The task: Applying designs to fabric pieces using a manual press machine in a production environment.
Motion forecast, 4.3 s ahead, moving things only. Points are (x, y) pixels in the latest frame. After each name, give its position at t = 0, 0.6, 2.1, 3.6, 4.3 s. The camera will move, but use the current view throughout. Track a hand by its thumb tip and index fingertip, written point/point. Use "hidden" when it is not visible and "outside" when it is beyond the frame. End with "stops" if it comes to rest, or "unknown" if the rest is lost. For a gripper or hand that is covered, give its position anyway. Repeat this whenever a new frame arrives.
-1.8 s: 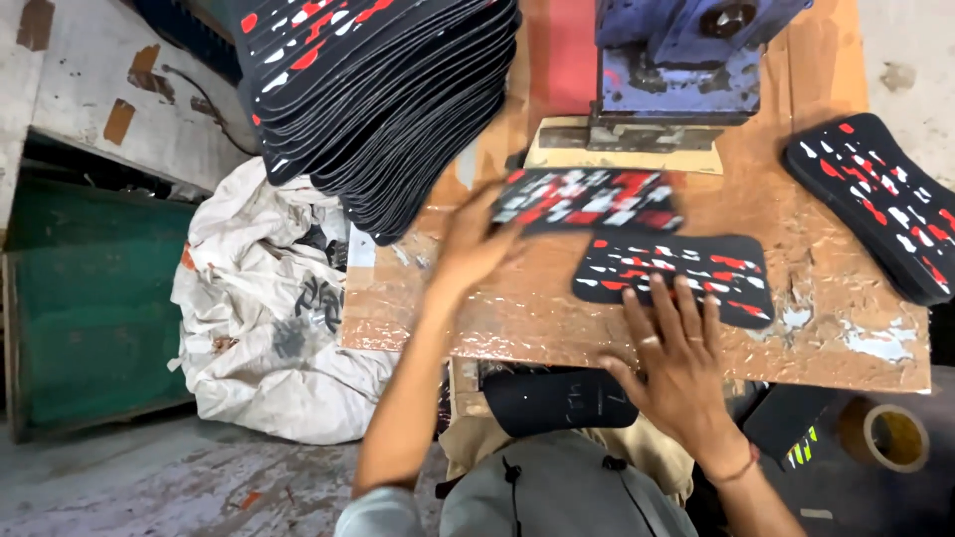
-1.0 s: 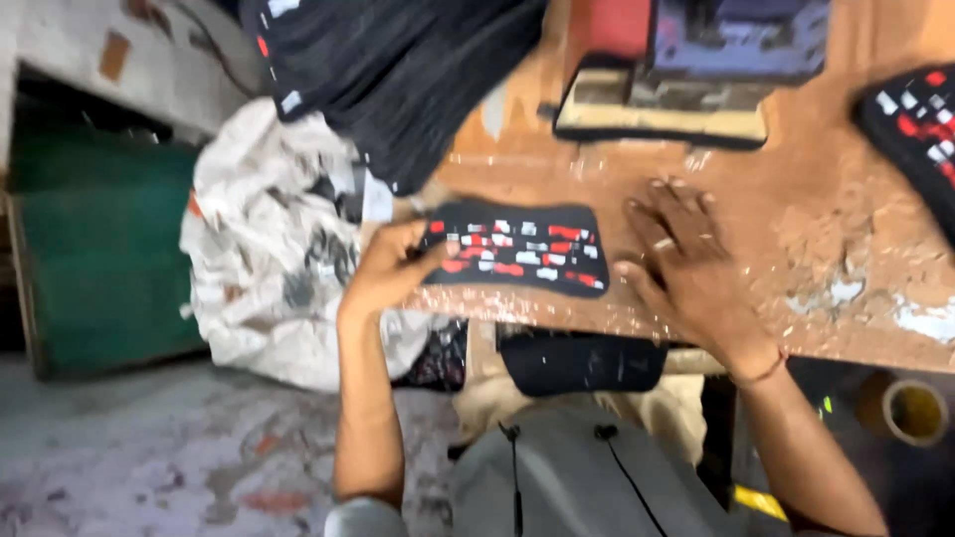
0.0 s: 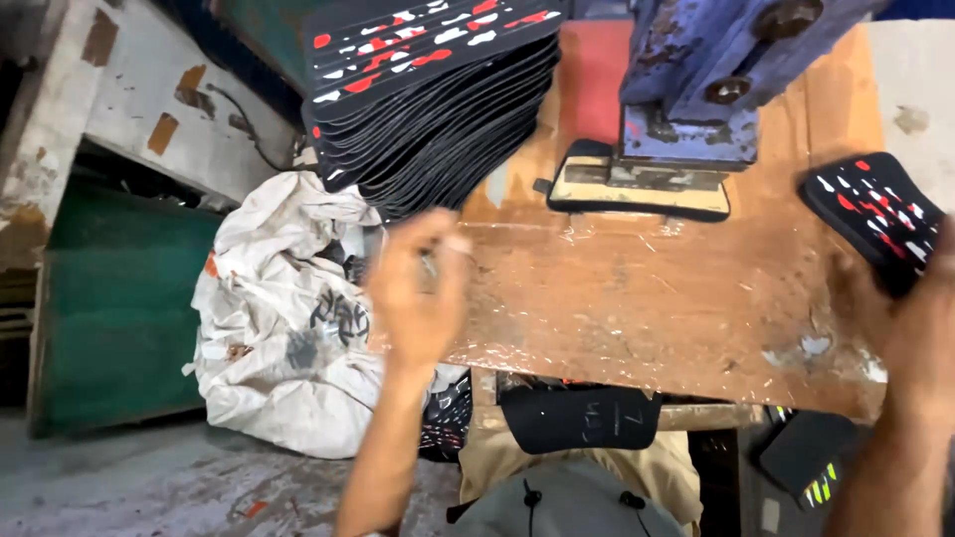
black fabric piece with red and white print: (637, 194) (637, 194) (514, 275) (415, 40) (415, 40)
black fabric piece with red and white print: (876, 209) (693, 283) (636, 191) (636, 191) (644, 200)
black fabric piece with red and white print: hidden (862, 206) (862, 206) (689, 286) (689, 277)
left hand: (449, 232)/(432, 209) (521, 262)/(511, 230) (457, 288)/(460, 283) (521, 272)/(514, 249) (558, 211)/(556, 182)
right hand: (832, 267)/(886, 243) (647, 317)/(667, 279) (596, 303)/(608, 246) (646, 320)/(668, 283) (610, 354)/(636, 294)

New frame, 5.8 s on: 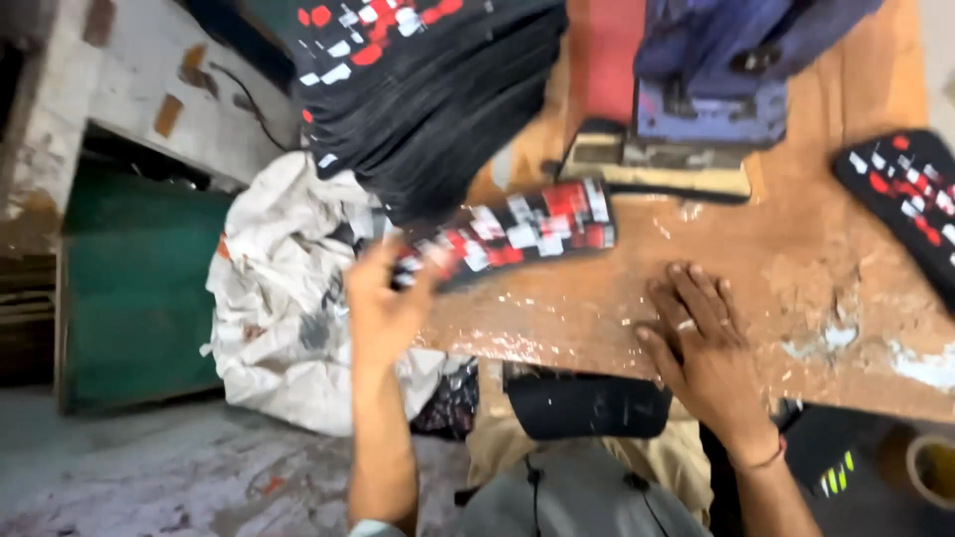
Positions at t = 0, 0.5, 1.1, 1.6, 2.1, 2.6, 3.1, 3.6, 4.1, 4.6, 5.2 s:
black fabric piece with red and white print: (507, 236) (398, 38) (398, 38) (398, 38) (398, 38) (398, 38) hidden hidden hidden hidden hidden
black fabric piece with red and white print: (657, 176) (657, 176) (657, 176) (666, 194) (532, 277) (529, 275) (422, 59) (391, 31) stops
black fabric piece with red and white print: (906, 197) (917, 193) (727, 276) (716, 281) (662, 180) (654, 185) (654, 185) (654, 185) (654, 185) (661, 194) (510, 266)
black fabric piece with red and white print: hidden hidden (925, 230) (925, 230) (925, 230) (925, 230) (925, 230) (929, 218) (741, 281) (723, 283) (650, 182)
left hand: (431, 245)/(418, 221) (431, 209)/(407, 187) (535, 239)/(518, 195) (576, 199)/(577, 167) (475, 290)/(475, 286) (474, 287)/(475, 284) (349, 111)/(329, 89) (516, 256)/(508, 224) (529, 244)/(514, 205) (570, 205)/(570, 173) (458, 285)/(461, 282)
right hand: (643, 329)/(654, 282) (855, 248)/(945, 212) (671, 311)/(699, 264) (652, 340)/(678, 285) (599, 257)/(621, 189) (636, 327)/(652, 272) (646, 335)/(660, 287) (860, 229)/(893, 211) (667, 312)/(697, 264) (653, 339)/(680, 285) (574, 256)/(597, 192)

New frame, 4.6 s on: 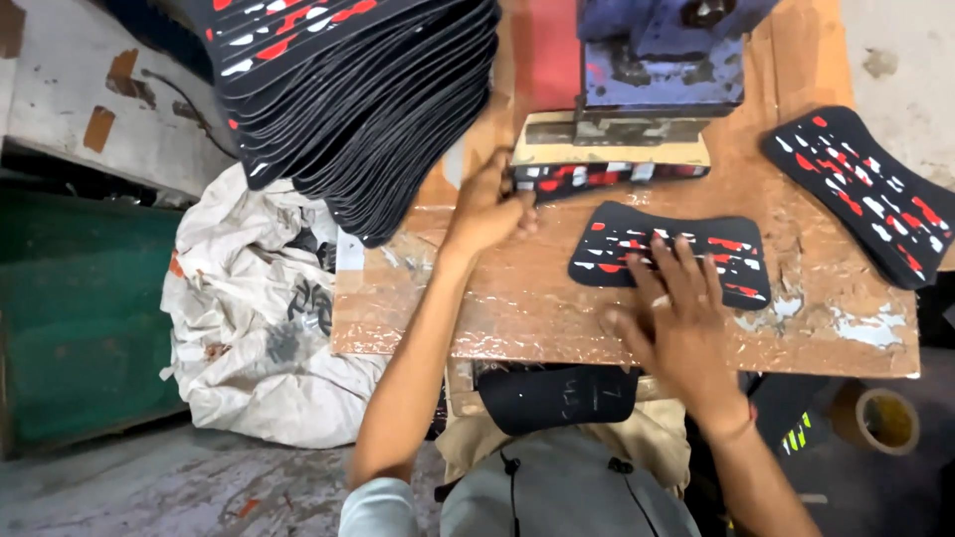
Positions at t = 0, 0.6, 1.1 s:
black fabric piece with red and white print: (609, 176) (468, 259) (469, 257)
black fabric piece with red and white print: (668, 255) (595, 164) (597, 161)
left hand: (523, 194)/(521, 162) (419, 283)/(422, 280) (419, 282)/(423, 277)
right hand: (612, 318)/(633, 263) (530, 243)/(547, 178) (598, 315)/(607, 263)

